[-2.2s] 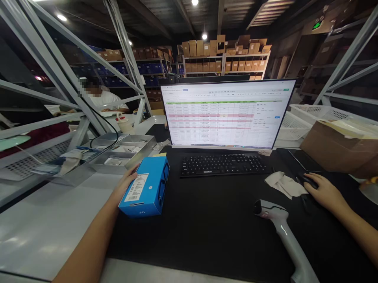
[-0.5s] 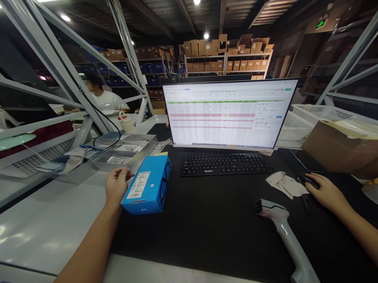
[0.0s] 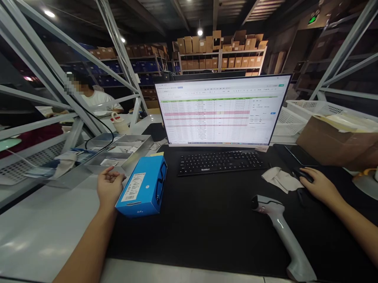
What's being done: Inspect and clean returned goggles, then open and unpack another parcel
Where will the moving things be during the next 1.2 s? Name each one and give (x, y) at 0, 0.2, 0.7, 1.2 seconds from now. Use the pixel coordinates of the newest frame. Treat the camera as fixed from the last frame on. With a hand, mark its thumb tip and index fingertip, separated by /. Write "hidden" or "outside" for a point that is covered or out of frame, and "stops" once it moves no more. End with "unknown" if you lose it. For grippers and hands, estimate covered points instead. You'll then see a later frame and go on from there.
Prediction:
left hand: (125, 174)/(113, 168) (125, 175)/(114, 168) (123, 177)/(115, 168) (123, 173)/(118, 174)

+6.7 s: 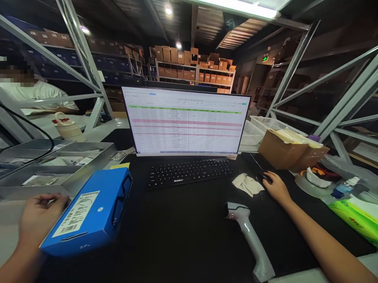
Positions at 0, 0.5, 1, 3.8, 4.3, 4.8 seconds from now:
blue goggles box: (92, 211) (92, 211) (105, 206) hidden hidden (101, 207)

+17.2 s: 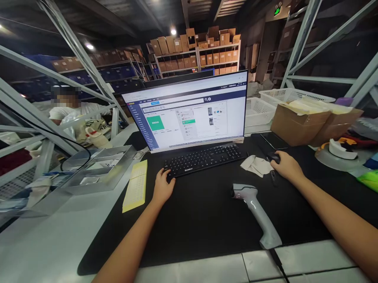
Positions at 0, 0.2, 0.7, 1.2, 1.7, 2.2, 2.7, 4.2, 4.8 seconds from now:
left hand: (173, 177)/(170, 170) (173, 177)/(170, 171) (174, 178)/(172, 170) (174, 178)/(172, 171) (174, 178)/(172, 171) (174, 178)/(172, 171) (175, 178)/(172, 170) (183, 172)/(180, 167) (182, 172)/(179, 166)
right hand: (273, 160)/(274, 153) (274, 158)/(276, 150) (275, 159)/(277, 153) (275, 158)/(275, 152) (276, 157)/(277, 151) (276, 157)/(275, 152) (276, 158)/(276, 151) (192, 166)/(193, 159) (186, 170)/(185, 164)

